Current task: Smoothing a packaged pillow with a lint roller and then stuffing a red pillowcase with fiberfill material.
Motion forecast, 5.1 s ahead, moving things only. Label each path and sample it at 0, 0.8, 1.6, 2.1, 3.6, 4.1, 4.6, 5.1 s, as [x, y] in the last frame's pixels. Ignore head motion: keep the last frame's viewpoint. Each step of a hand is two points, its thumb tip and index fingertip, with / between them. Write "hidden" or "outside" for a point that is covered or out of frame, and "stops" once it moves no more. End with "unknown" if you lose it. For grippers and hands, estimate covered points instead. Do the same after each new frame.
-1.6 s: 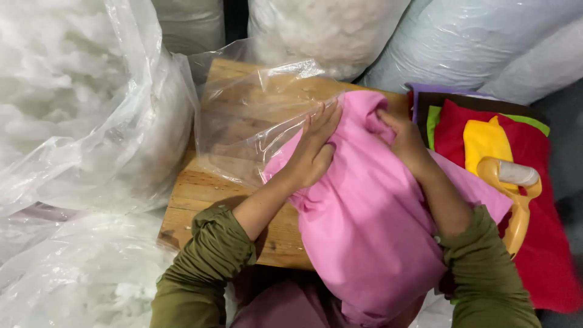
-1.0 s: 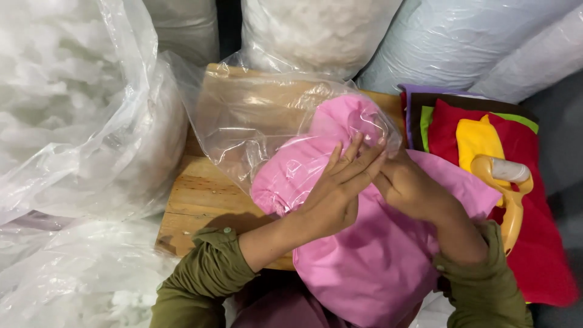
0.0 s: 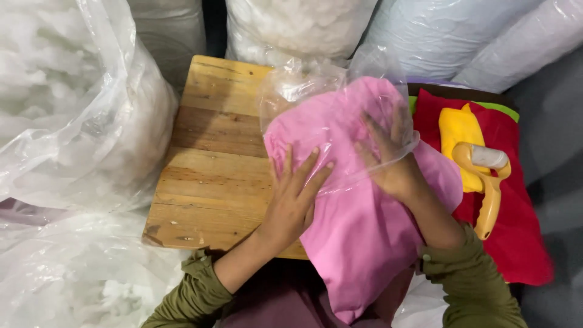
pink pillow: [355, 187] [377, 144] [343, 156] [331, 172] [308, 137] [305, 125] [324, 145] [325, 140]
clear plastic zip bag: [335, 123] [384, 100] [333, 120] [325, 128] [307, 126] [307, 119] [320, 140] [323, 140]
left hand: [314, 187]/[333, 164] [306, 162]/[273, 121] [293, 184]/[303, 148] [274, 193]/[279, 144] [343, 227]/[354, 214] [345, 158]/[357, 140] [370, 243]/[394, 226] [337, 196]/[366, 182]
right hand: [359, 144]/[361, 111] [400, 148]/[390, 119] [302, 84]/[318, 75] [325, 133]/[314, 99] [362, 188]/[350, 181] [379, 155]/[371, 149] [420, 211]/[414, 202] [338, 200]/[331, 193]

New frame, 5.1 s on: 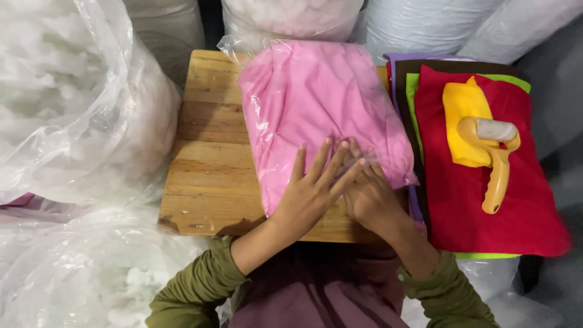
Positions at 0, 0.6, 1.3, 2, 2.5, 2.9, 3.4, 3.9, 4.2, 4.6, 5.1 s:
pink pillow: [323, 123] [344, 147] [337, 135] [333, 118] [339, 124] [337, 123] [329, 128] [329, 131] [330, 129] [329, 130] [333, 131]
clear plastic zip bag: [322, 123] [341, 143] [339, 143] [336, 131] [341, 139] [337, 141] [329, 145] [329, 147] [330, 144] [329, 146] [334, 149]
left hand: [339, 178]/[365, 161] [389, 238]/[407, 229] [368, 233]/[388, 221] [336, 224]/[370, 202] [346, 211]/[351, 155] [343, 138]/[351, 98] [346, 142]/[346, 105] [344, 141]/[342, 110] [331, 111]/[323, 77] [314, 110]/[292, 75] [298, 107]/[268, 75]
right hand: [339, 181]/[332, 175] [312, 114]/[360, 67] [277, 155]/[267, 123] [318, 108]/[331, 75] [334, 192]/[355, 156] [410, 222]/[397, 189] [349, 116]/[355, 87] [347, 119]/[351, 91] [351, 112]/[357, 79] [349, 120]/[356, 84] [377, 103]/[377, 84]

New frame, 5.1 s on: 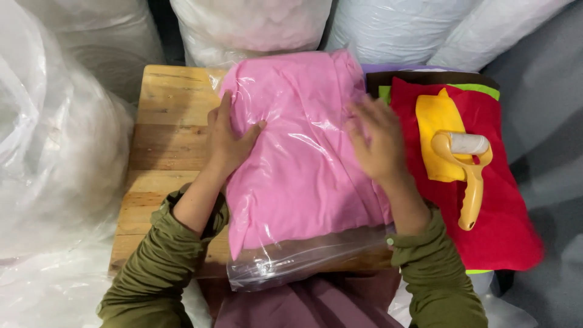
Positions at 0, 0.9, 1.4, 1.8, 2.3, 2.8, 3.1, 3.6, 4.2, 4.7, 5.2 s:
pink pillow: [302, 150] [287, 149] [287, 153] [285, 151] [290, 148] [287, 147] [290, 151] [291, 150] [284, 154] [285, 149] [290, 158]
clear plastic zip bag: [304, 169] [288, 168] [289, 171] [287, 169] [291, 164] [289, 165] [292, 168] [291, 167] [286, 171] [287, 166] [292, 176]
yellow cloth: [439, 126] [426, 91] [253, 105] [330, 77] [268, 125] [339, 132] [374, 151] [289, 177] [302, 137] [307, 74] [340, 100]
left hand: [263, 126]/[228, 93] [234, 108]/[209, 87] [269, 143]/[263, 109] [274, 144]/[262, 108] [273, 148]/[269, 114] [272, 146]/[264, 113] [275, 149]/[264, 115] [275, 230]/[274, 135] [275, 143]/[250, 97] [274, 154]/[254, 109] [269, 146]/[262, 108]
right hand: [345, 121]/[344, 102] [455, 92]/[453, 99] [258, 130]/[242, 114] [323, 91]/[322, 72] [269, 149]/[261, 120] [336, 150]/[335, 125] [369, 164]/[373, 143] [292, 195]/[284, 173] [309, 159]/[294, 138] [310, 84]/[304, 68] [340, 107]/[337, 85]

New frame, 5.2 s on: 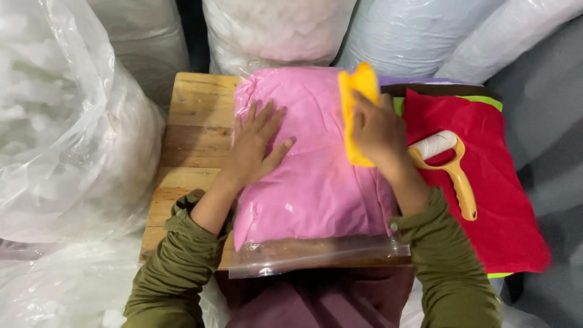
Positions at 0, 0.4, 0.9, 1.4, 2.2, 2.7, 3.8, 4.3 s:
pink pillow: [312, 157] [308, 155] [306, 154] [413, 138] [308, 178] [304, 175] [308, 176] [310, 176]
clear plastic zip bag: [313, 173] [309, 169] [308, 170] [417, 162] [306, 193] [304, 191] [309, 192] [313, 193]
yellow cloth: [358, 105] [329, 128] [383, 164] [501, 114] [244, 99] [324, 95] [327, 142] [393, 178]
left hand: [293, 144]/[287, 111] [302, 164]/[298, 130] [303, 158]/[295, 125] [278, 141]/[289, 109] [263, 136]/[242, 108] [269, 134]/[244, 109] [292, 156]/[281, 124] [309, 190]/[298, 151]
right hand: [357, 111]/[355, 91] [331, 146]/[327, 127] [366, 180]/[386, 144] [465, 151]/[461, 157] [250, 127]/[243, 101] [325, 115]/[325, 95] [330, 171]/[328, 145] [399, 194]/[391, 167]

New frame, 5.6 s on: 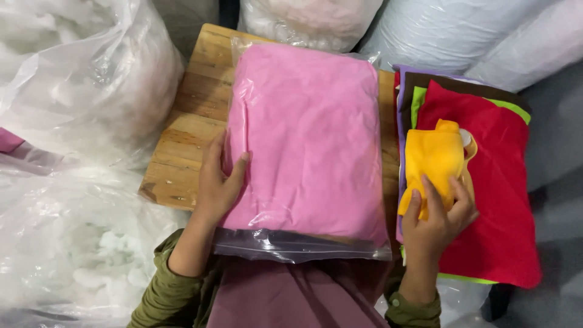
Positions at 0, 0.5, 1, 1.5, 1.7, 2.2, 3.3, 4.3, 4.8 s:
pink pillow: [305, 144] [300, 152] [139, 221] outside outside outside hidden hidden hidden
clear plastic zip bag: [304, 156] [296, 173] [101, 302] outside outside outside hidden hidden hidden
yellow cloth: [433, 166] [413, 181] [413, 181] [413, 181] [413, 181] [413, 181] [455, 161] [540, 203] [495, 164]
lint roller with yellow handle: [467, 159] [467, 159] [467, 159] [467, 159] [467, 159] [467, 159] [466, 166] [519, 173] [464, 140]
red pillowcase: [483, 187] [483, 187] [483, 187] [483, 187] [483, 187] [483, 187] [480, 190] [479, 179] [326, 124]
left hand: [246, 154]/[228, 130] [252, 181]/[218, 146] outside outside outside outside [421, 118]/[419, 105] [453, 139]/[485, 109] [257, 102]/[244, 66]
right hand: [419, 189]/[424, 177] [368, 209]/[371, 184] [262, 271]/[257, 248] outside [158, 327]/outside [329, 264]/[326, 254] [437, 189]/[449, 183] [497, 237]/[501, 237] [482, 192]/[490, 189]

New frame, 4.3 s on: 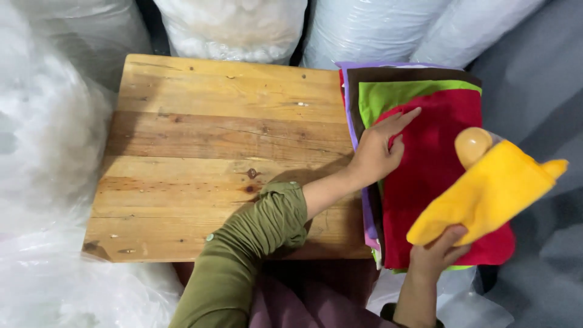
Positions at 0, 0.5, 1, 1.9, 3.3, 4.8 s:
yellow cloth: [487, 193] [439, 157] [414, 163] stops
lint roller with yellow handle: [474, 155] [413, 134] hidden hidden [454, 164] [252, 80]
red pillowcase: [435, 169] [270, 143] [237, 163] [227, 90] [258, 166] [263, 161]
left hand: [397, 138]/[420, 104] [191, 135]/[168, 101] [158, 199]/[150, 159] [91, 74]/[65, 45] [230, 150]/[220, 116] [179, 69]/[163, 62]
right hand: [460, 226]/[466, 224] [437, 184]/[446, 179] [368, 200]/[378, 194] [384, 77]/[383, 68] [449, 172]/[462, 142] [272, 93]/[265, 66]

